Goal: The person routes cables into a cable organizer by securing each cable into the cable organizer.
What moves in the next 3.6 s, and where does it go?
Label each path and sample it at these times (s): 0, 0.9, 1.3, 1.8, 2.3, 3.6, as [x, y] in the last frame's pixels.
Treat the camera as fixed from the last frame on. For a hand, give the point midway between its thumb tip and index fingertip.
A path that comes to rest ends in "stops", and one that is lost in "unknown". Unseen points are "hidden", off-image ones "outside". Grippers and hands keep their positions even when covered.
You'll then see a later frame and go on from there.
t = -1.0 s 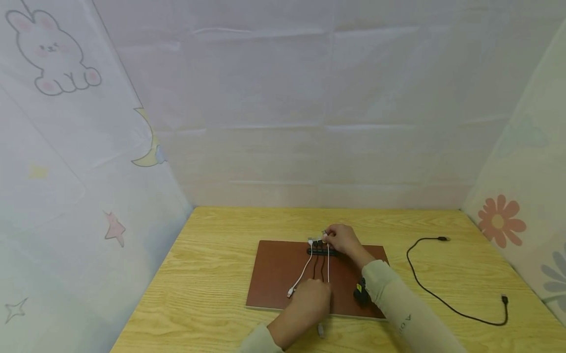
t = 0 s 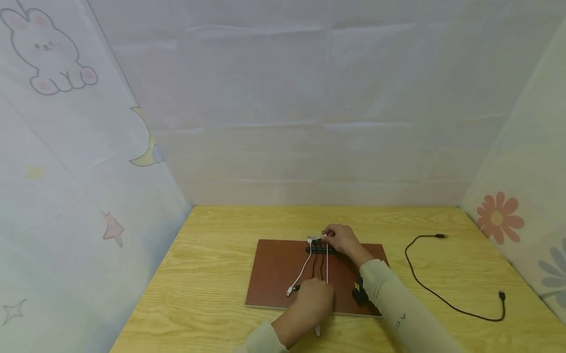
right hand: [329, 238] [329, 239] [329, 239] [330, 241] [332, 243] [349, 229]

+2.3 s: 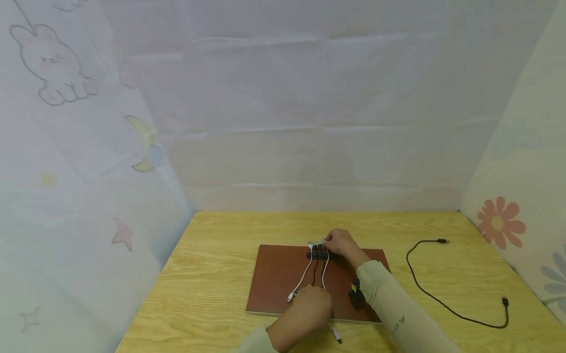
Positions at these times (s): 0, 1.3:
right hand: [332, 247] [349, 234]

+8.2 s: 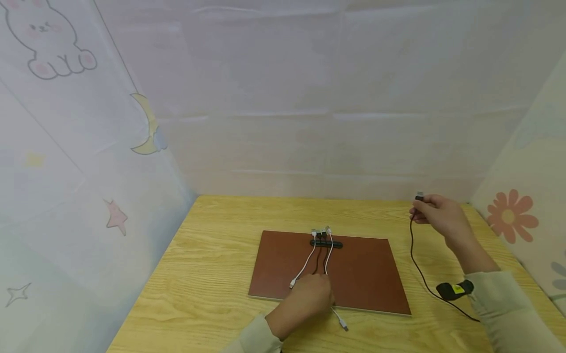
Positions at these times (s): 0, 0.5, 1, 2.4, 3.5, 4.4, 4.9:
black USB cable: [432, 293] [428, 292] [420, 297] [394, 301] [388, 305] [377, 311] [368, 317]
left hand: [336, 297] [335, 297] [335, 296] [339, 297] [372, 283] [364, 286] [356, 284]
right hand: [421, 203] [412, 207] [398, 213] [355, 233] [351, 234] stops

